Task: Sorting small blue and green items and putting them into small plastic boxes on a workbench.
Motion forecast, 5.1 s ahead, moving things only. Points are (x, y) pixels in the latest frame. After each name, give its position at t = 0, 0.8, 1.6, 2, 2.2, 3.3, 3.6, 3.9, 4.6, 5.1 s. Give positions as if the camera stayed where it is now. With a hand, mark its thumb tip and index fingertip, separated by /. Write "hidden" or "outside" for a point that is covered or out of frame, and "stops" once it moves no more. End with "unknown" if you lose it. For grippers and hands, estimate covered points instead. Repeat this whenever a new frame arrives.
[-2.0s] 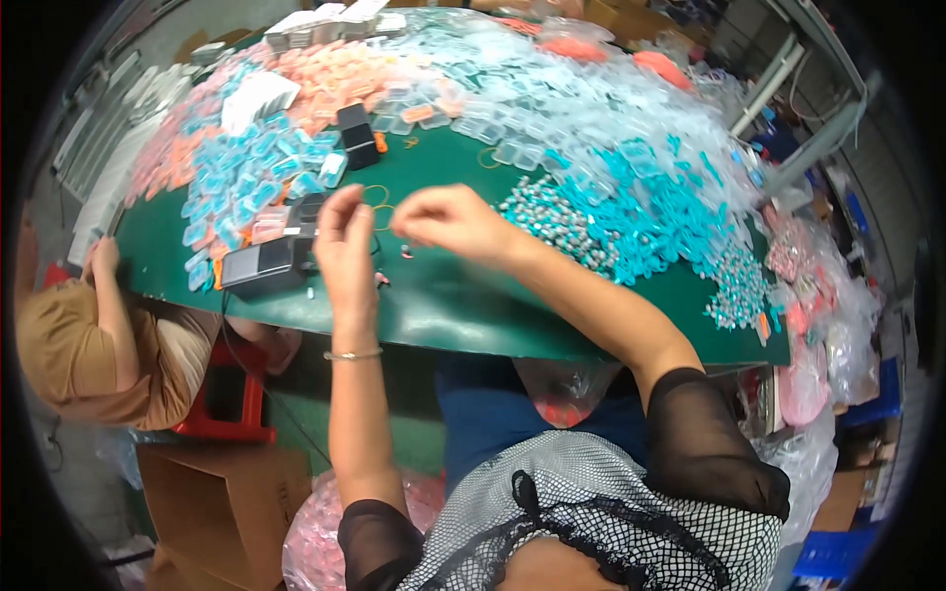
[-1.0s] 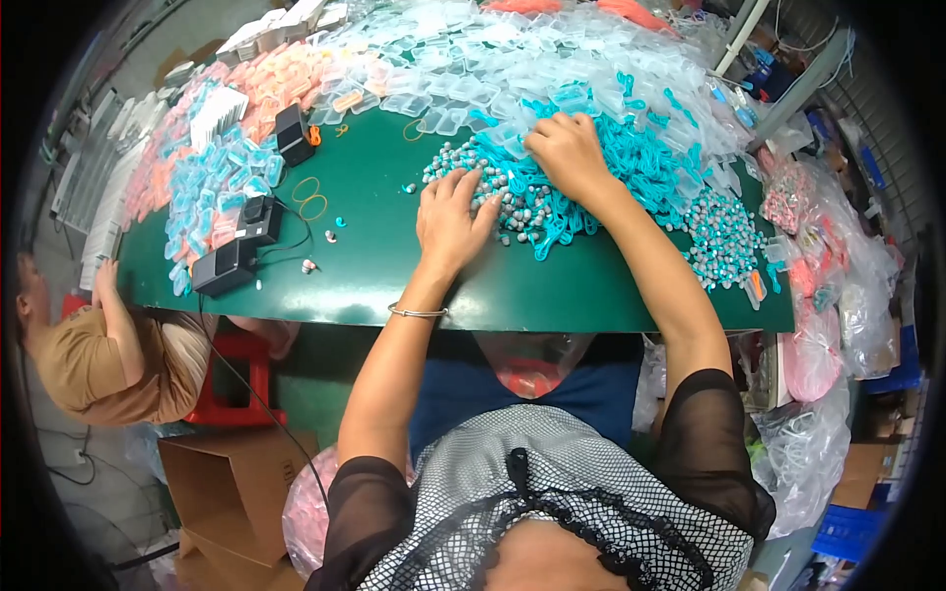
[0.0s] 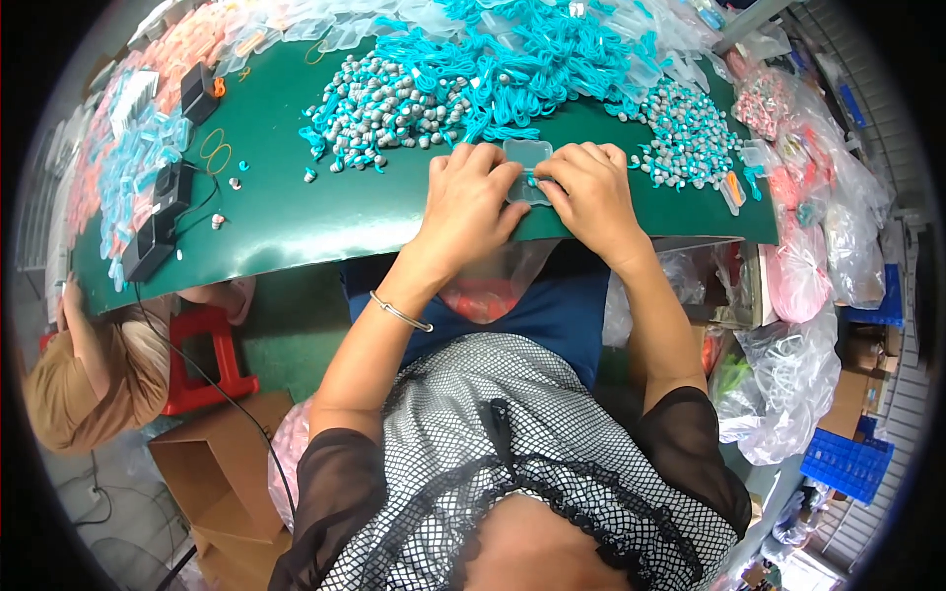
bunch of empty clear boxes: hidden hidden hidden hidden hidden outside outside outside outside (567, 31)
teal and grey earplug: (531, 179) (531, 178) (525, 173) (533, 151) (547, 153) hidden hidden hidden hidden hidden
left hand: (520, 210)/(520, 169) (519, 189)/(519, 170) (526, 182)/(532, 165) (528, 156)/(542, 150) (540, 157)/(548, 148) (541, 194)/(559, 162) (545, 205)/(560, 164) (544, 180)/(555, 154) (533, 151)/(544, 136) (527, 145)/(542, 132)
right hand: (542, 183)/(541, 176) (545, 178)/(545, 175) (541, 188)/(544, 176) (541, 165)/(551, 153) (582, 13)/outside outside outside outside outside (566, 35)/(565, 1)

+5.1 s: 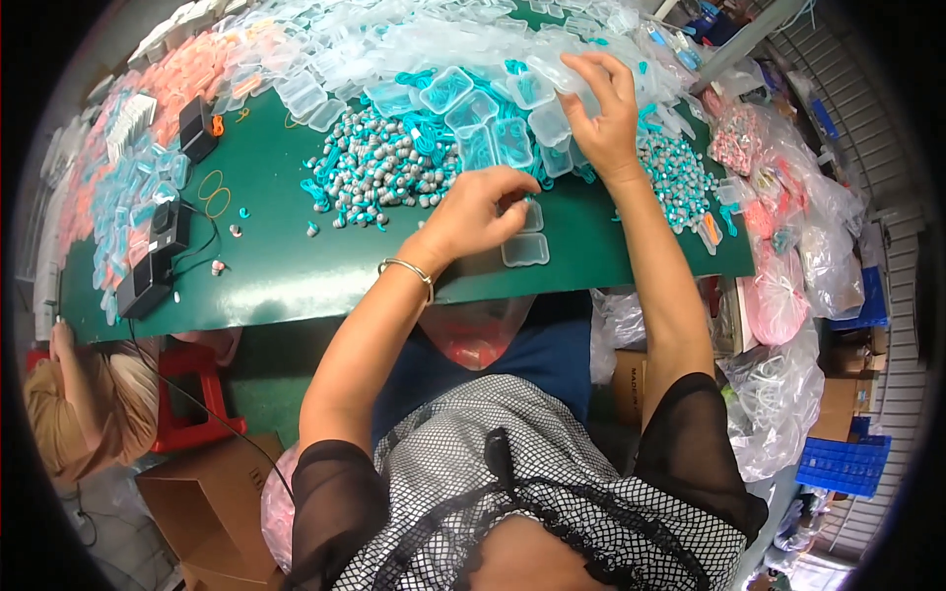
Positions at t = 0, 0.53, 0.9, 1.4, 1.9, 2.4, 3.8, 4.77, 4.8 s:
bunch of empty clear boxes: (562, 96) (570, 142) (587, 167) (600, 224) stops
teal and grey earplug: hidden hidden (446, 258) (507, 249) (523, 261) (523, 260) hidden hidden hidden
left hand: (519, 204)/(533, 190) (439, 236)/(449, 218) (442, 260)/(447, 243) (500, 243)/(513, 236) (516, 266)/(524, 249) (513, 262)/(520, 243) (501, 261)/(494, 256) (532, 275)/(529, 246) (544, 275)/(539, 249)
right hand: (557, 94)/(558, 61) (570, 168)/(589, 130) (586, 185)/(598, 151) (572, 239)/(571, 228) (533, 268)/(535, 256) (527, 270)/(534, 267) (647, 246)/(649, 239) (626, 235)/(627, 220) (621, 242)/(622, 225)

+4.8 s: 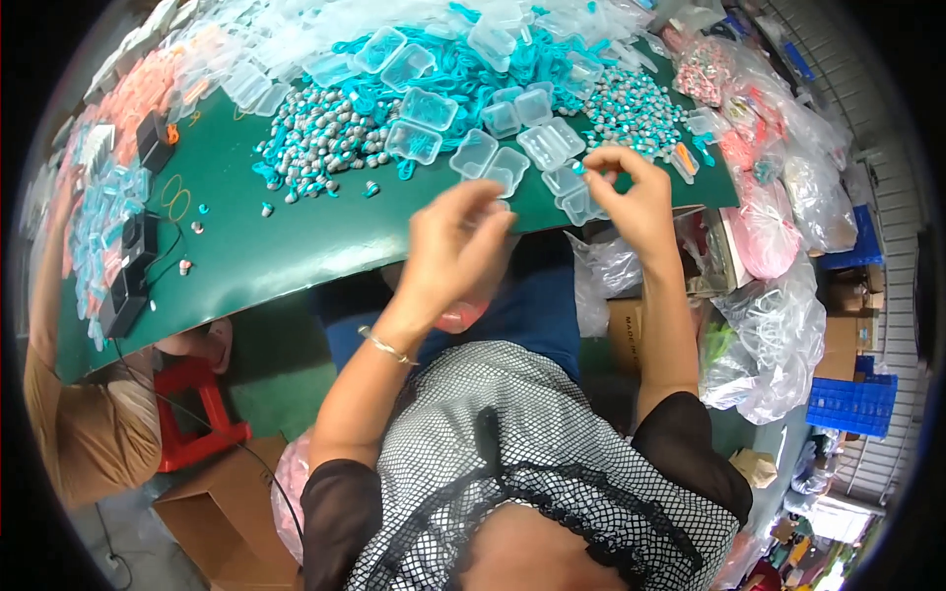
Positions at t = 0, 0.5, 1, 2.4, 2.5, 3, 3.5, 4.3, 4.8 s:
clear hinged plastic box: (482, 203) (482, 203) (482, 203) (479, 211) (478, 211) (484, 211) (472, 225) (457, 222) (446, 231)
teal and grey earplug: (578, 168) (515, 213) (506, 230) (490, 212) (490, 214) (495, 215) hidden hidden hidden
coiled teal cord: hidden hidden hidden hidden hidden (476, 96) (472, 217) (465, 225) (452, 233)
left hand: (506, 217)/(498, 191) (502, 216)/(514, 208) (506, 241)/(515, 220) (478, 228)/(474, 190) (478, 230)/(474, 189) (479, 235)/(471, 194) (467, 253)/(454, 211) (454, 258)/(445, 219) (446, 263)/(430, 210)
right hand: (587, 175)/(586, 158) (531, 216)/(516, 197) (526, 234)/(510, 220) (495, 212)/(495, 203) (498, 211)/(497, 202) (489, 105)/(487, 92) (497, 219)/(492, 211) (504, 191)/(487, 177) (463, 205)/(465, 186)

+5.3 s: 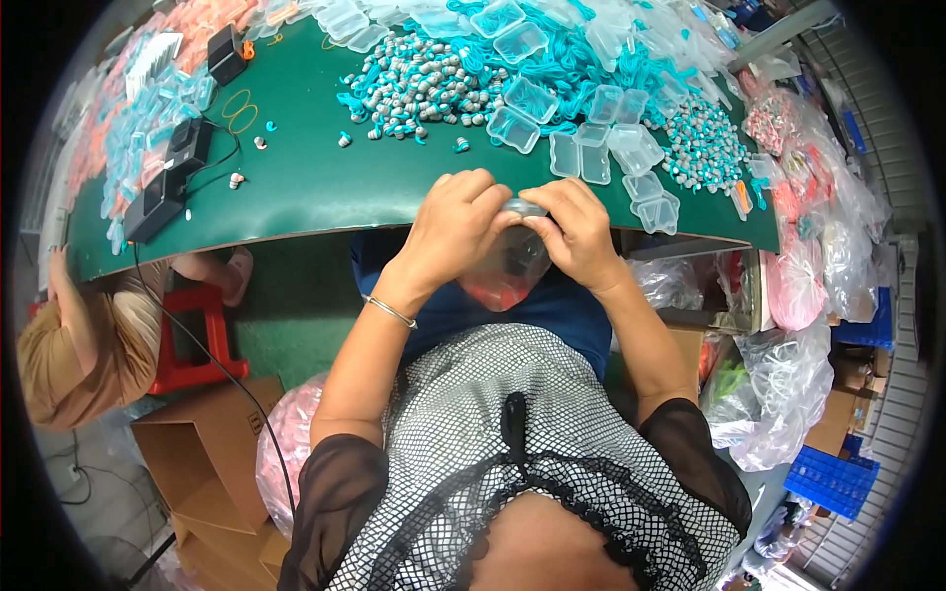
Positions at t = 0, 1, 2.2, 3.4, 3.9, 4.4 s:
clear hinged plastic box: (523, 208) (329, 180) stops
clear hinged plastic box: (522, 114) (514, 169) (508, 173) (499, 179) stops
teal and grey earplug: (461, 145) hidden (496, 184) (489, 201) hidden hidden
teal and grey earplug: hidden hidden (572, 181) (505, 203) hidden hidden
coiled teal cord: hidden hidden hidden (513, 123) (488, 191) (502, 189)
left hand: (515, 222)/(505, 201) (464, 148)/(461, 146) (488, 187)/(492, 174) (490, 215)/(483, 175) (488, 216)/(476, 175) (490, 217)/(484, 179)
right hand: (527, 219)/(528, 196) (526, 206)/(533, 201) (584, 178)/(579, 169) (529, 121)/(523, 109) (512, 191)/(510, 179) (542, 188)/(537, 173)

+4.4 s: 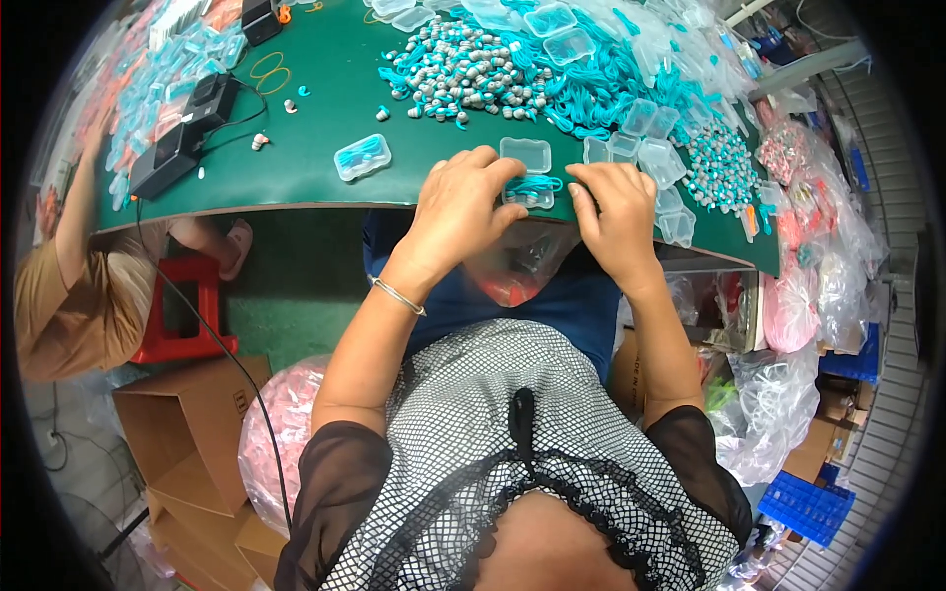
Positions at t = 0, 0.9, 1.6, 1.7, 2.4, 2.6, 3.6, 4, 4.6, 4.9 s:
clear hinged plastic box: (526, 173) (525, 172) (528, 187) (531, 188) (423, 161) (416, 162) (467, 180) (423, 163) (414, 167) (414, 167)
left hand: (518, 211)/(517, 173) (517, 211)/(516, 173) (519, 208)/(518, 166) (521, 204)/(521, 164) (411, 185)/(407, 152) (404, 186)/(400, 153) (467, 194)/(459, 170) (423, 187)/(413, 158) (262, 120)/(248, 102) (182, 97)/(161, 99)
right hand: (572, 188)/(569, 173) (556, 231)/(557, 186) (543, 202)/(545, 175) (537, 206)/(540, 178) (590, 175)/(597, 147) (585, 185)/(598, 161) (488, 187)/(480, 162) (482, 182)/(472, 157) (566, 186)/(562, 163) (560, 186)/(554, 164)

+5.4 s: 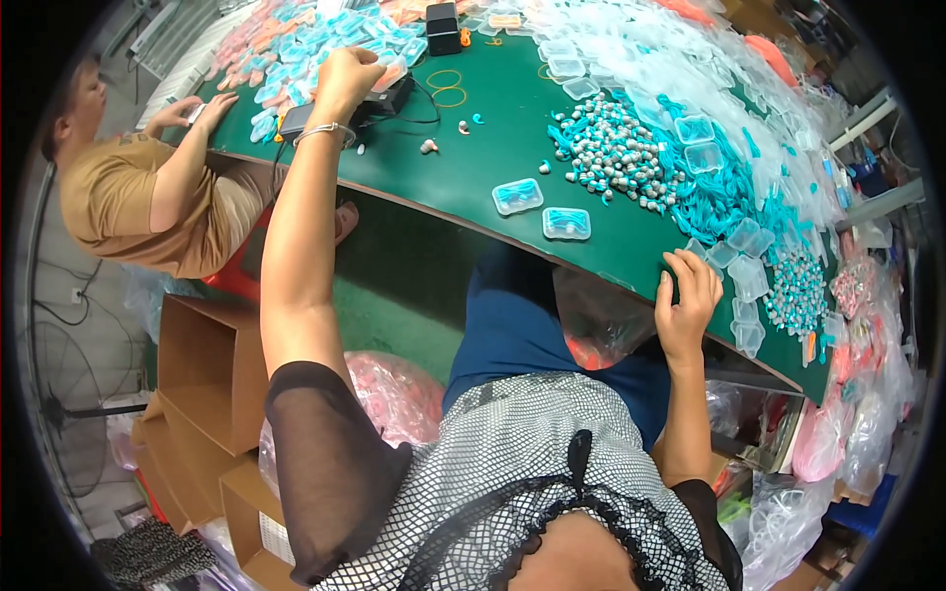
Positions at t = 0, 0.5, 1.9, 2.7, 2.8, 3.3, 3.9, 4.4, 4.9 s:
clear box with orange cord: (386, 75) (637, 220) (654, 255) (571, 185) (574, 190) (519, 166) (444, 108) (428, 77) (462, 76)
left hand: (380, 66)/(368, 57) (628, 215)/(622, 197) (645, 263)/(642, 231) (572, 196)/(559, 164) (571, 203)/(557, 170) (520, 177)/(503, 149) (432, 113)/(420, 99) (419, 78)/(410, 68) (451, 79)/(442, 75)
right hand: (668, 277)/(669, 256) (640, 248)/(652, 204) (669, 252)/(656, 206) (629, 226)/(632, 193) (614, 221)/(614, 187) (606, 239)/(603, 213) (604, 252)/(601, 242) (591, 255)/(587, 244) (623, 259)/(618, 252)

